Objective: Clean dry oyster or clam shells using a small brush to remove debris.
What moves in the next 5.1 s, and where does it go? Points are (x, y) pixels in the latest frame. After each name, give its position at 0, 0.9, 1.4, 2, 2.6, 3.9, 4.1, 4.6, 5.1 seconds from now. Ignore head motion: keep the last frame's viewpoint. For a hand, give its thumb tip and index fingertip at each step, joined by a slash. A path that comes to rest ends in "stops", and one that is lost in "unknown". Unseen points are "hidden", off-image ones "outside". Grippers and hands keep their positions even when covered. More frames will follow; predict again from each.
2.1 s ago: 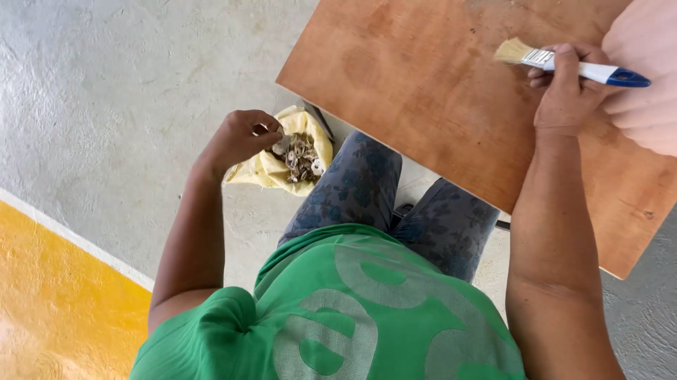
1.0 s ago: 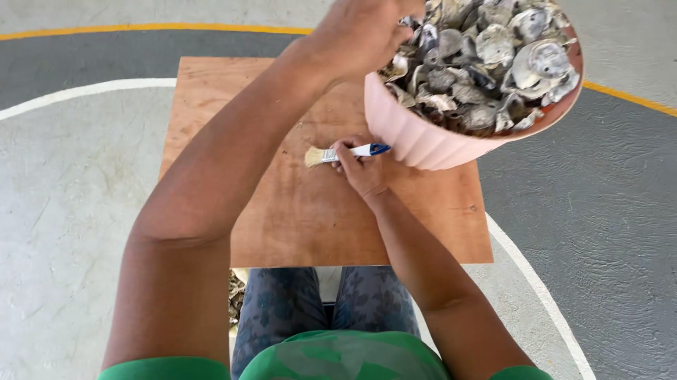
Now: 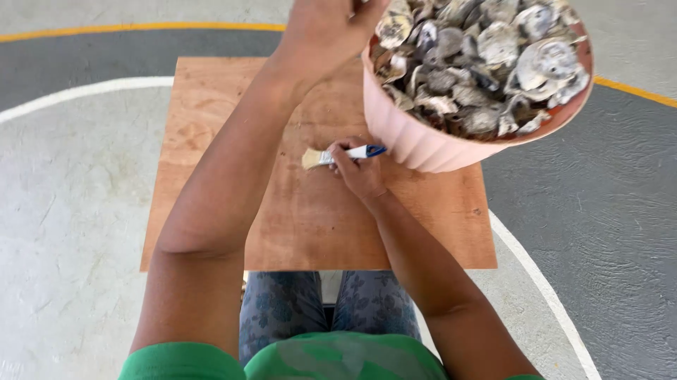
small paintbrush with white and blue handle: (343, 155) (327, 164) (346, 168) (347, 172) (321, 183) (336, 177) (333, 177) (332, 177) (339, 174)
rough brownish oyster shell: hidden (295, 156) (297, 159) (294, 157) (306, 162) (317, 158) (315, 158) (317, 160) (299, 153)
right hand: (333, 147)/(332, 150) (319, 161)/(319, 155) (334, 161)/(332, 161) (337, 153)/(332, 160) (302, 169)/(304, 167) (322, 160)/(321, 159) (318, 161)/(319, 161) (316, 162)/(316, 163) (338, 148)/(328, 152)

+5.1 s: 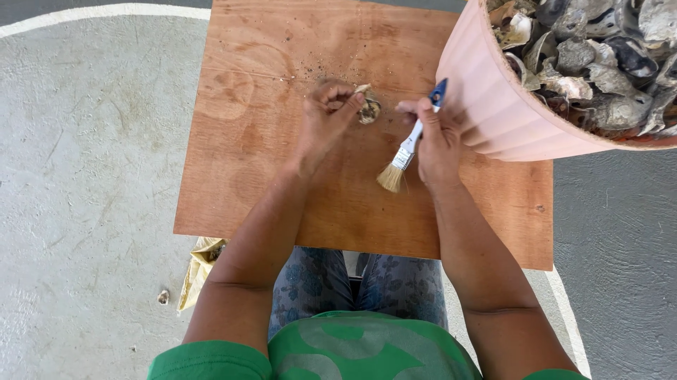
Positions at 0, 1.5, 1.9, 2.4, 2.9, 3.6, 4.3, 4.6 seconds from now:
small paintbrush with white and blue handle: (415, 135) (430, 108) (410, 112) (412, 113) (412, 113) (412, 111) (423, 109) (413, 112)
left hand: (361, 100)/(360, 102) (345, 93)/(351, 77) (357, 102)/(355, 84) (356, 103)/(358, 87) stops
right hand: (423, 104)/(404, 108) (436, 114)/(434, 108) (415, 111)/(412, 110) (418, 111)/(417, 110) (420, 112)/(418, 110) (416, 109)/(418, 108) (424, 109)/(422, 109) (416, 111)/(417, 110)

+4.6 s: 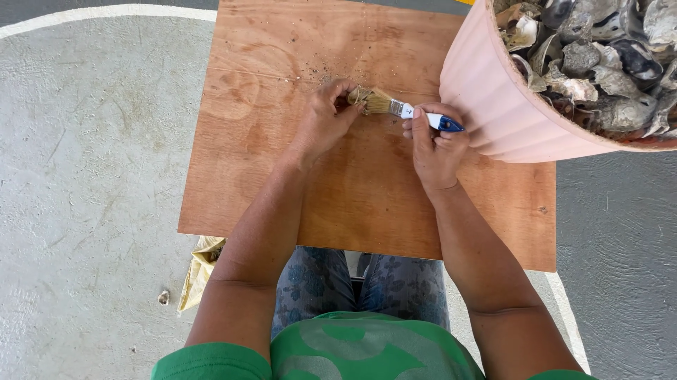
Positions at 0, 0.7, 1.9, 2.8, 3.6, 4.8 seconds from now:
small paintbrush with white and blue handle: (415, 112) (424, 107) (421, 114) (424, 114) (429, 113) (418, 108)

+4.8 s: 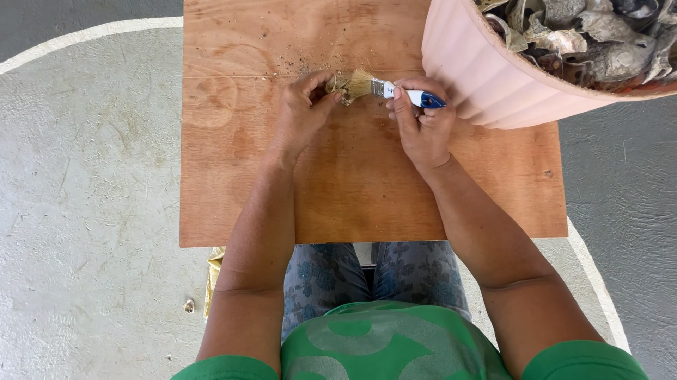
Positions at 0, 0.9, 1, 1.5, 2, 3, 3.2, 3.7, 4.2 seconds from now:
small paintbrush with white and blue handle: (396, 92) (407, 88) (407, 93) (401, 89) (400, 91) (413, 96) (417, 92) (403, 99) (402, 105)
rough brownish oyster shell: (338, 89) (343, 88) (341, 88) (342, 88) (343, 88) (346, 94) (344, 96) stops
left hand: (338, 95)/(339, 79) (339, 95)/(338, 78) (338, 95)/(338, 77) (339, 96)/(336, 78) (340, 97)/(340, 78) (337, 97)/(342, 76) (331, 97)/(341, 76) (343, 103)/(347, 77) (342, 107)/(348, 87)
right hand: (397, 90)/(400, 86) (405, 87)/(407, 84) (410, 89)/(408, 87) (400, 87)/(402, 85) (401, 89)/(401, 86) (416, 91)/(415, 91) (420, 88)/(420, 88) (407, 97)/(406, 94) (407, 96)/(406, 99)

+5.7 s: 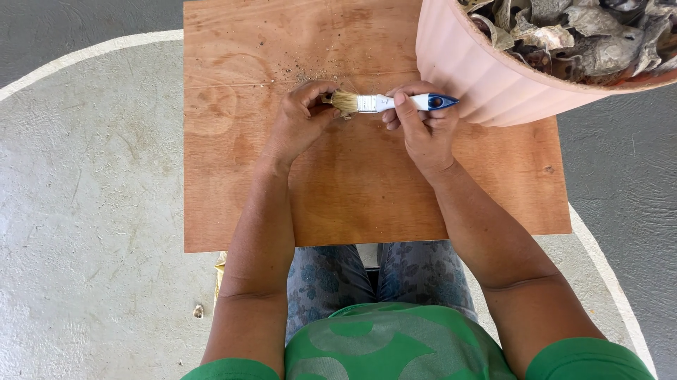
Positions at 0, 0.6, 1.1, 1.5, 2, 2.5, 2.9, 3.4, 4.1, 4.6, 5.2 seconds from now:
right hand: (401, 95)/(396, 98) (398, 93)/(397, 95) (387, 95)/(388, 100) (396, 93)/(391, 96) (405, 93)/(401, 97) (397, 99)/(397, 98) (385, 102)/(388, 103) (385, 104)/(385, 103) (383, 103)/(384, 100) (390, 103)/(388, 102) (407, 95)/(404, 94)

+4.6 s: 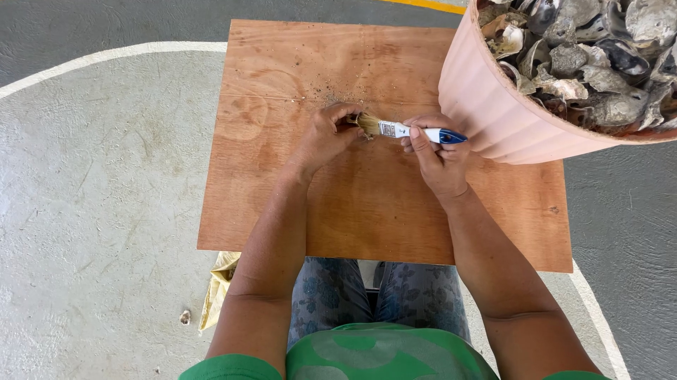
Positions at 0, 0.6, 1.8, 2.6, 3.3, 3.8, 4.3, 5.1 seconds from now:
small paintbrush with white and blue handle: (413, 131) (426, 126) (426, 125) (409, 133) (405, 130) (406, 135) (414, 132) (431, 122)
rough brownish oyster shell: (361, 125) (360, 123) (363, 120) (362, 119) (364, 115) (367, 113) (361, 115) (359, 107)
left hand: (362, 133)/(365, 109) (366, 131)/(367, 111) (356, 120)/(369, 108) (357, 111)/(366, 109) (357, 113)/(362, 110) (355, 110)/(363, 107) stops
right hand: (413, 129)/(412, 127) (430, 123)/(427, 122) (431, 122)/(428, 120) (410, 134)/(410, 129) (404, 132)/(406, 127) (407, 136)/(408, 128) (414, 132)/(414, 126) (438, 123)/(436, 117)

